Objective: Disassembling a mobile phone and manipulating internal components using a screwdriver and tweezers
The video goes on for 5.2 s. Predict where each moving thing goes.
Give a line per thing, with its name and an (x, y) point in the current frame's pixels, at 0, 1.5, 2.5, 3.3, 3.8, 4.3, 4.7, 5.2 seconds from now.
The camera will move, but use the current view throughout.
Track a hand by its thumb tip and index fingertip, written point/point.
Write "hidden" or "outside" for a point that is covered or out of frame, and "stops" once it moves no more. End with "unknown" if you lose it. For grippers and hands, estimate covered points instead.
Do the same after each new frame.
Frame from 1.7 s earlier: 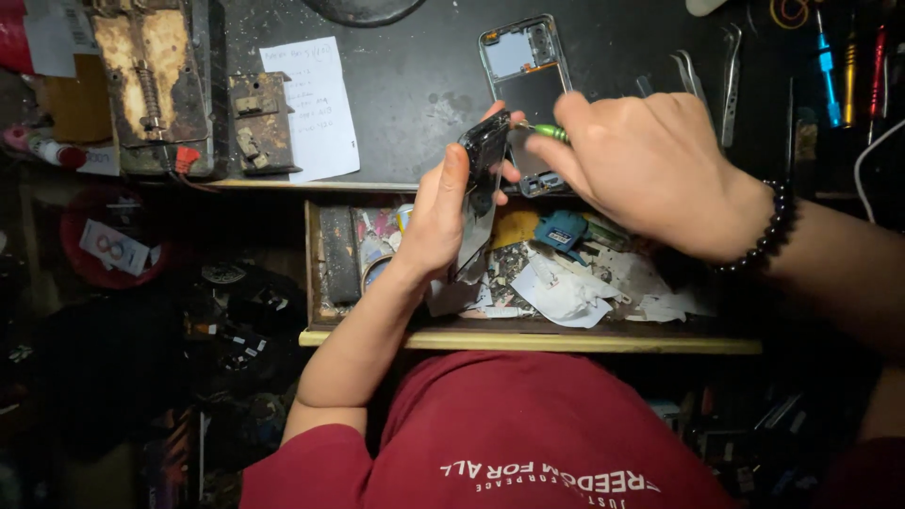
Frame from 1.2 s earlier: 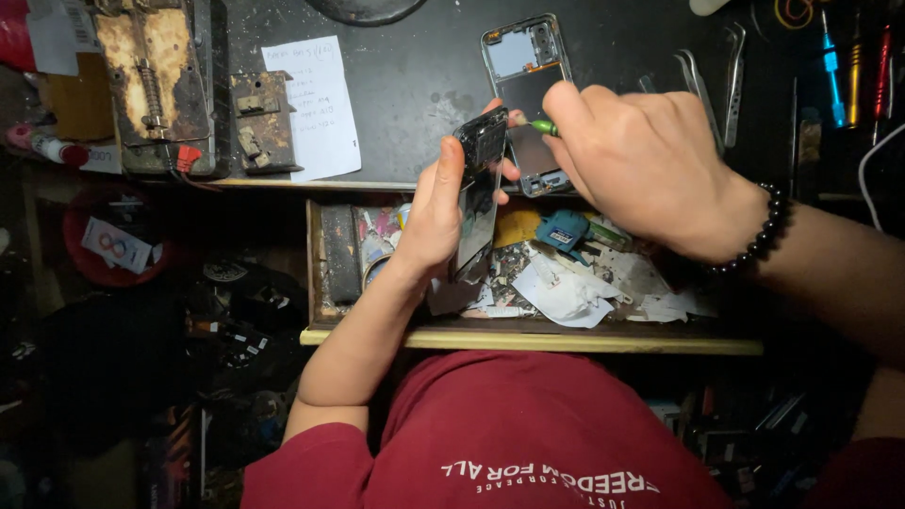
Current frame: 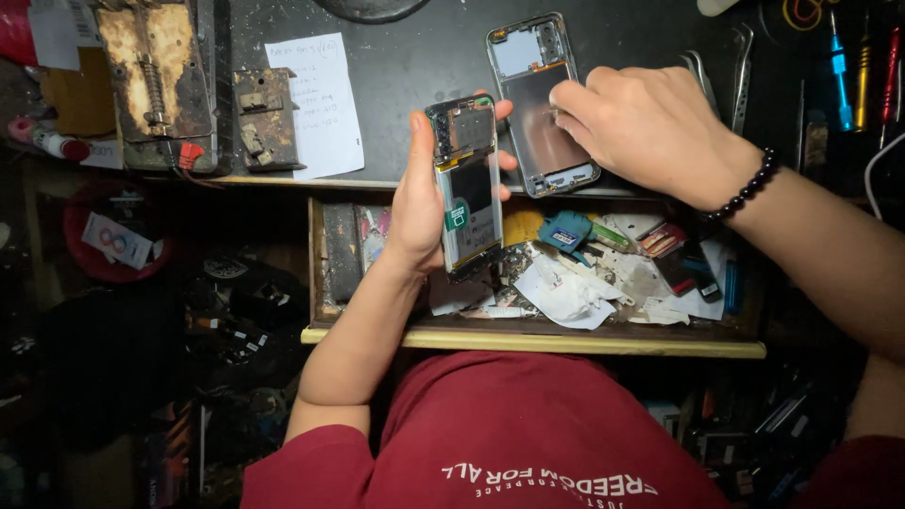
opened phone with exposed battery: (467, 187) (488, 201) (487, 208) (494, 209) (498, 205) stops
green screwdriver: hidden (549, 177) (560, 181) (575, 186) (669, 124) (650, 129) (631, 129) (646, 139)
black film sheet: (472, 185) (499, 172) (504, 168) (513, 182) (501, 198) stops
left hand: (415, 118)/(487, 99) (439, 116)/(529, 137) (440, 121)/(533, 161) (481, 138)/(528, 152) (490, 137)/(540, 150) (463, 124)/(538, 142) (474, 126)/(539, 145) (479, 135)/(535, 145)
right hand: (566, 120)/(583, 105) (496, 198)/(511, 141) (545, 157)/(524, 163) (538, 173)/(525, 159) (646, 129)/(655, 87) (641, 132)/(656, 127) (624, 140)/(637, 121) (668, 116)/(675, 103)

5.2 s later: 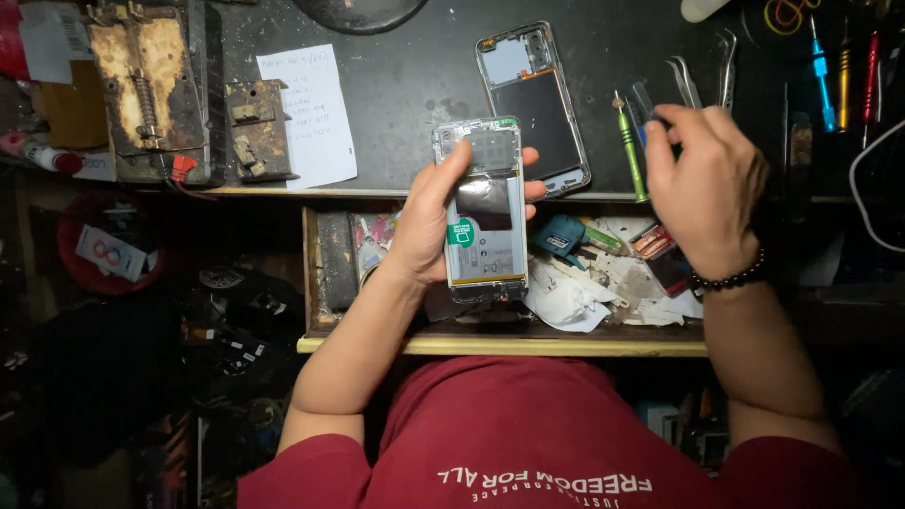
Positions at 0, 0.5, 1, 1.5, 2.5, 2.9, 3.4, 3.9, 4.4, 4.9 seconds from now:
opened phone with exposed battery: (484, 209) (494, 204) (507, 207) stops
black film sheet: (486, 202) (497, 198) (506, 198) (513, 199) (492, 156) (491, 156) (492, 157) (490, 158) (493, 158) (487, 148)
flat metal pry tool: (645, 102) (645, 102) (663, 124) (662, 127) (589, 182) (565, 192) (559, 193) (552, 204) (554, 212) (552, 213)
left hand: (467, 148)/(522, 156) (492, 176)/(471, 125) (512, 212)/(518, 152) (488, 223)/(524, 156) (496, 166)/(493, 157) (494, 162)/(494, 154) (493, 163)/(493, 157) (493, 163)/(493, 158) (494, 165)/(496, 162) (472, 164)/(488, 159)
right hand: (652, 125)/(659, 111) (660, 139)/(667, 138) (673, 144)/(677, 150) (674, 146)/(675, 145) (585, 199)/(580, 205) (562, 201)/(547, 171) (559, 213)/(542, 178) (550, 219)/(531, 188) (546, 220)/(527, 191) (541, 220)/(520, 195)

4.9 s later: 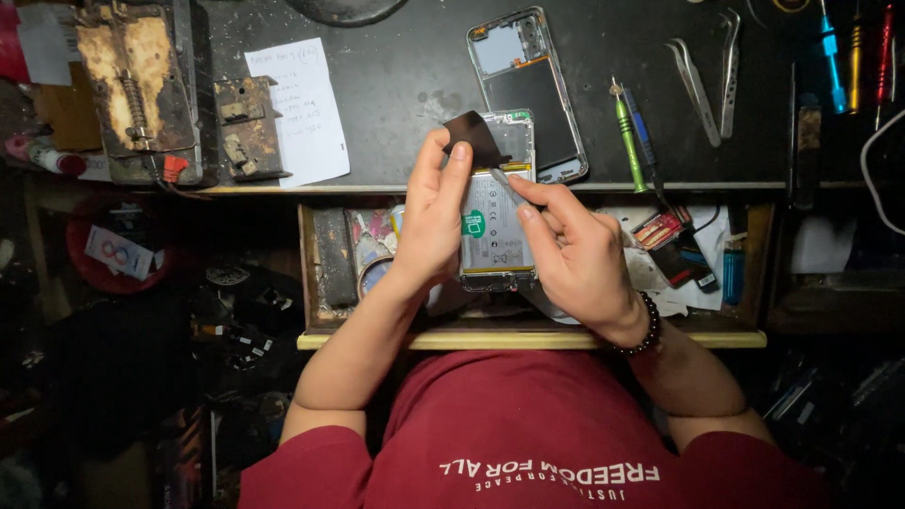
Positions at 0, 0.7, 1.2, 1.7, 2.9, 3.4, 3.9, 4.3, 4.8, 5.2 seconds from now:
opened phone with exposed battery: (498, 201) (499, 207) (550, 212) (565, 227) (531, 195) (515, 198) (518, 206) (520, 207) stops
black film sheet: (475, 139) (461, 128) (341, 107) hidden hidden hidden hidden hidden hidden hidden
flat metal pry tool: (529, 206) (566, 210) (624, 238) (635, 247) (597, 225) (650, 188) (653, 221) (649, 214) stops
left hand: (460, 156)/(476, 150) (447, 146)/(463, 148) (331, 116)/(340, 160) outside (530, 158)/(536, 119) (530, 177)/(527, 144) (528, 177)/(528, 152) (530, 180)/(529, 156) (531, 184)/(529, 161) (542, 180)/(543, 162)
right hand: (531, 212)/(509, 187) (546, 235)/(543, 218) (581, 255)/(576, 241) (591, 265)/(588, 246) (559, 237)/(556, 228) (654, 201)/(650, 151) (621, 202)/(597, 173) (615, 192)/(591, 169) (617, 186)/(580, 176) (619, 190)/(584, 174)

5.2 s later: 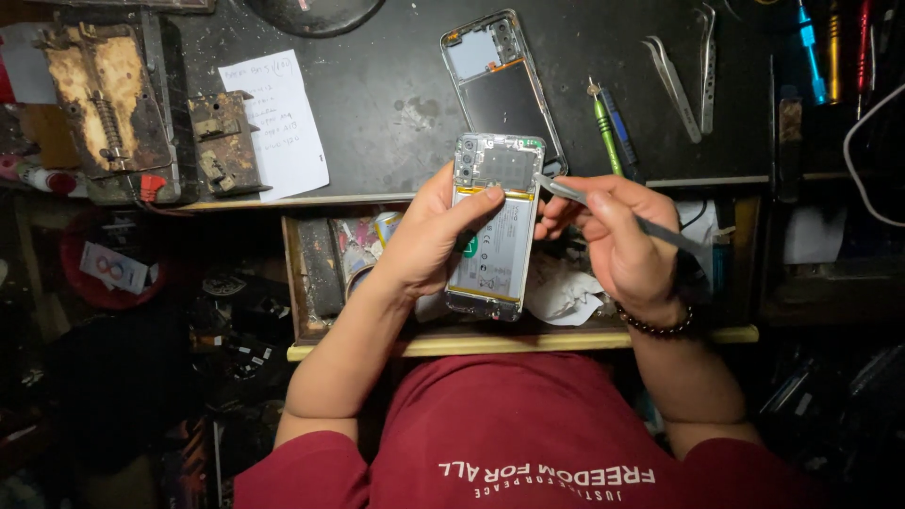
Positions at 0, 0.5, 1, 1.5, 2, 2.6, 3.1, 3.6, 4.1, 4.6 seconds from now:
flat metal pry tool: (625, 216) (622, 229) (621, 232) (625, 208) (619, 219) (616, 237) (622, 220) stops
right hand: (593, 198)/(558, 182) (584, 210)/(558, 194) (579, 211)/(552, 197) (584, 198)/(553, 198) (576, 203)/(550, 198) (565, 207)/(546, 207) (572, 201)/(550, 207) stops

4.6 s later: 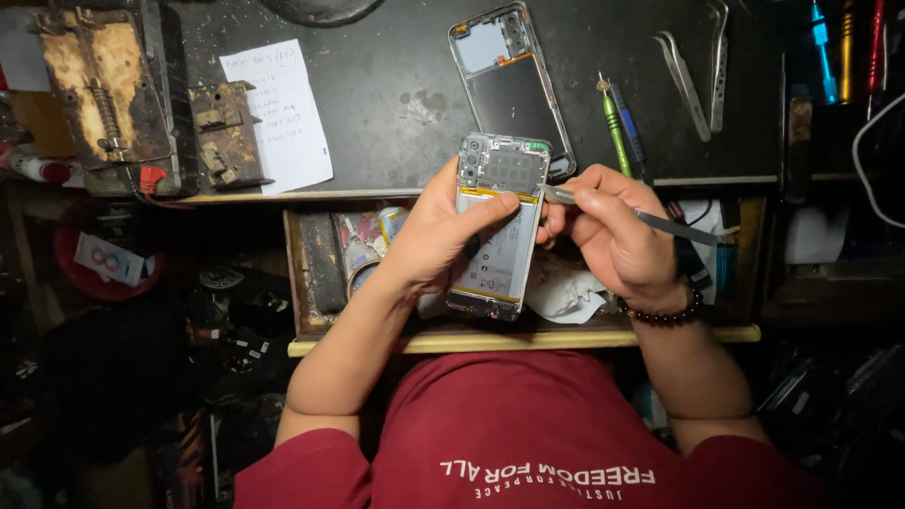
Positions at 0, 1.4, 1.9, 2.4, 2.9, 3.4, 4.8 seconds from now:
opened phone with exposed battery: (498, 226) (502, 219) (508, 227) (502, 239) (498, 245) (496, 249) (493, 215)
flat metal pry tool: (632, 215) (628, 247) (596, 229) (546, 220) (538, 228) (533, 230) (643, 219)
left hand: (518, 199)/(509, 171) (503, 206)/(511, 159) (470, 167)/(529, 158) (461, 159)/(550, 151) (468, 167)/(540, 158) (489, 182)/(505, 158) (456, 148)/(497, 105)
right hand: (579, 194)/(559, 205) (573, 203)/(560, 195) (533, 205)/(541, 161) (494, 192)/(501, 148) (498, 194)/(494, 155) (497, 194)/(494, 155) (596, 183)/(597, 163)

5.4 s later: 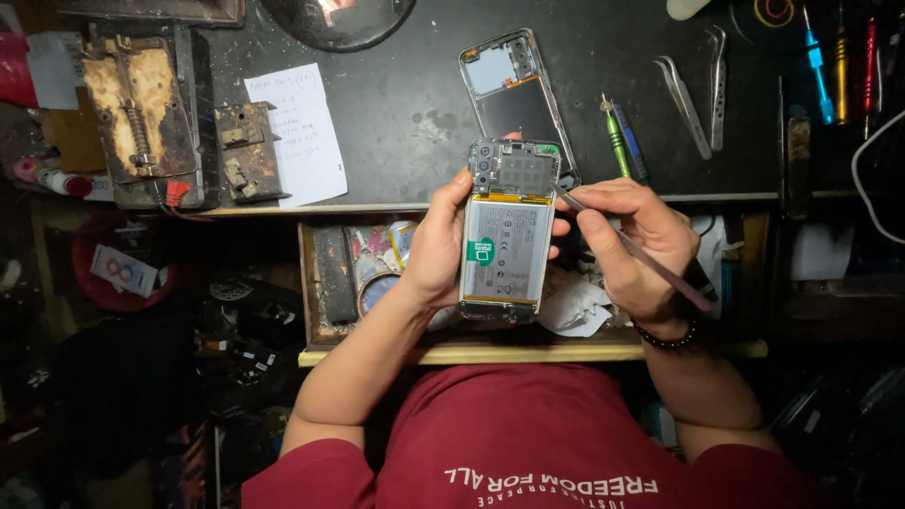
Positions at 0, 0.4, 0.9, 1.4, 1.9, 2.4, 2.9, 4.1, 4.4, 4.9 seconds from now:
flat metal pry tool: (633, 249) (635, 252) (639, 242) (642, 233) (641, 237) (637, 229) (633, 239) (632, 231) (622, 237) (643, 221)
left hand: (470, 170)/(535, 157) (471, 171)/(543, 173) (522, 214)/(524, 185) (522, 216)/(522, 188) (533, 218)/(529, 182) (515, 220)/(511, 184) (528, 225)/(518, 183) (540, 220)/(520, 175) (532, 210)/(514, 169) (502, 192)/(504, 166)
right hand: (584, 208)/(579, 198) (584, 211)/(582, 201) (599, 204)/(593, 191) (605, 197)/(592, 185) (600, 201)/(588, 188) (594, 199)/(565, 187) (590, 204)/(568, 190) (583, 198)/(564, 199) (572, 203)/(558, 209) (612, 187)/(588, 178)

